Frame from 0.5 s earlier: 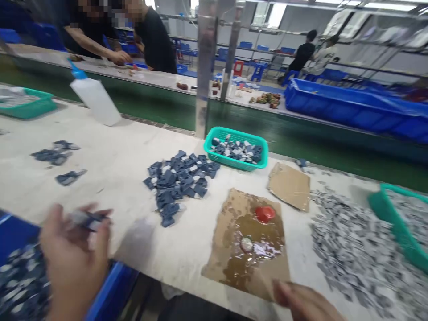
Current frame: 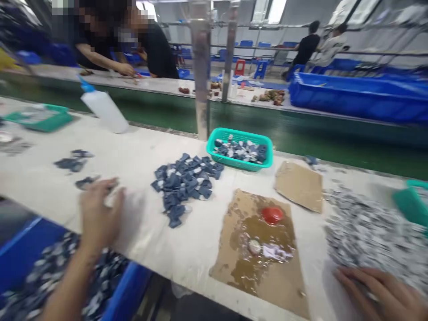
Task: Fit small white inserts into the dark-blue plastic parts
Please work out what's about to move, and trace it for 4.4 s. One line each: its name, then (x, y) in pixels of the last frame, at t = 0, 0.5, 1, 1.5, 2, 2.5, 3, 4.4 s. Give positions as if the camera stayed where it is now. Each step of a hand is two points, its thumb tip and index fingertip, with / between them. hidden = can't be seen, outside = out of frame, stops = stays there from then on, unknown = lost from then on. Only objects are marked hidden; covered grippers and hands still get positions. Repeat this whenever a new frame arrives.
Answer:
dark-blue plastic part with white tip: (177, 211) (169, 213) (155, 211) (129, 253) (152, 283) (169, 291) (198, 297) (226, 298)
small white insert: hidden hidden hidden (322, 288) (255, 284) (241, 270) (250, 267) (230, 304)
left hand: (121, 191)/(120, 182) (179, 216)/(177, 209) (173, 213)/(167, 203) (145, 247)/(134, 246) (143, 262)/(164, 259) (153, 279)/(169, 264) (180, 297)/(183, 274) (214, 297)/(217, 279)

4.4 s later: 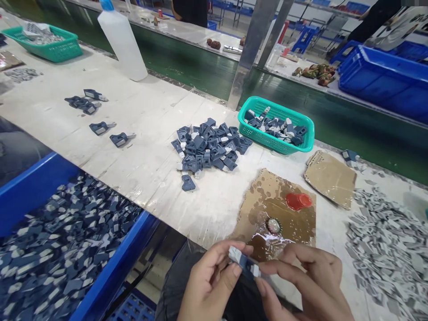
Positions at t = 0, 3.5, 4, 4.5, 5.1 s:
dark-blue plastic part with white tip: (242, 262) (130, 146) stops
dark-blue plastic part with white tip: (188, 184) hidden hidden hidden (209, 256)
small white insert: hidden hidden (352, 277) (350, 276) (253, 241)
right hand: (266, 269)/(266, 267) (374, 306)/(346, 286) (365, 295)/(355, 279) (363, 292)/(357, 279) (263, 247)/(257, 242)

